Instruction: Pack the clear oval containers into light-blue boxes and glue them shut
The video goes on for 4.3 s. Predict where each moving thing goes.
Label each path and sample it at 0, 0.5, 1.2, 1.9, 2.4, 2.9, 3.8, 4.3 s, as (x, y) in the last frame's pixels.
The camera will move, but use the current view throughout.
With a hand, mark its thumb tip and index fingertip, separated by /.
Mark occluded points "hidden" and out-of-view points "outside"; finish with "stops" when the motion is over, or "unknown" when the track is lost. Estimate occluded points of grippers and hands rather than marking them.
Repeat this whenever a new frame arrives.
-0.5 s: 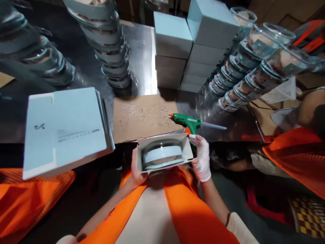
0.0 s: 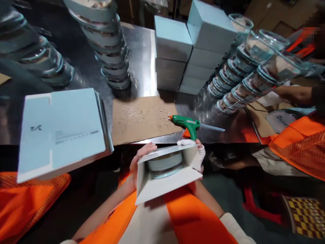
green hot glue gun: (186, 123) (186, 123) (187, 121) (178, 150) (189, 135) (187, 121) (186, 119) (186, 119)
light-blue box: (164, 151) (164, 150) (159, 149) (158, 149) (158, 149) (158, 151) (158, 157) (160, 138)

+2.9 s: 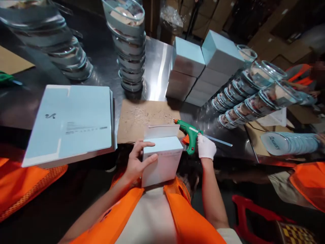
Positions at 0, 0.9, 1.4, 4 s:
light-blue box: (161, 158) (160, 163) (163, 145) (191, 52)
light-blue box: (71, 123) (71, 123) (71, 123) (162, 158)
left hand: (156, 154)/(152, 147) (158, 155)/(155, 154) (123, 135)/(125, 121) (149, 171)/(146, 151)
right hand: (197, 131)/(192, 139) (173, 157)/(168, 149) (171, 163)/(170, 158) (180, 156)/(182, 149)

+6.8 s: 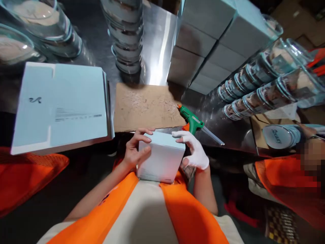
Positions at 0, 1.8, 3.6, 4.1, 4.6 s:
light-blue box: (62, 106) hidden (162, 150) (168, 143) (170, 146)
clear oval container: (302, 87) outside hidden (162, 148) hidden
right hand: (182, 163)/(173, 144) outside unknown

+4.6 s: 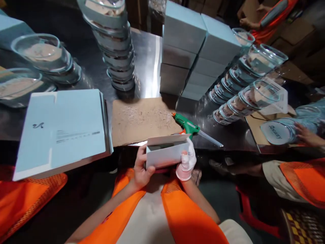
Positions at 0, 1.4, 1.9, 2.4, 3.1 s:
green hot glue gun: (186, 125) hidden (185, 142) (182, 136) (178, 126)
light-blue box: (168, 152) (154, 154) (156, 153) (154, 156) (154, 164)
left hand: (152, 170)/(151, 159) (155, 150)/(152, 145) (150, 152)/(147, 146) (142, 154)/(141, 148) (143, 152)/(146, 150)

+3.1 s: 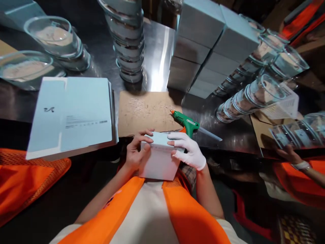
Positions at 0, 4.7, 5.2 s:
green hot glue gun: (185, 122) (187, 152) (191, 141)
light-blue box: (159, 157) outside outside
light-blue box: (73, 115) (162, 149) (161, 149)
left hand: (150, 144)/(151, 142) (163, 142)/(160, 136) (158, 145)/(156, 139)
right hand: (171, 152)/(168, 145) (178, 157)/(181, 155) (183, 151)/(187, 154)

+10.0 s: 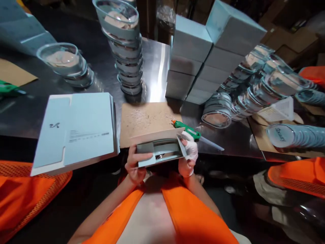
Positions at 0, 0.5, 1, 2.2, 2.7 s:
green hot glue gun: (187, 129) (187, 129) (186, 132) (185, 143) (184, 131)
light-blue box: hidden (165, 147) (157, 153) (160, 154) (157, 157)

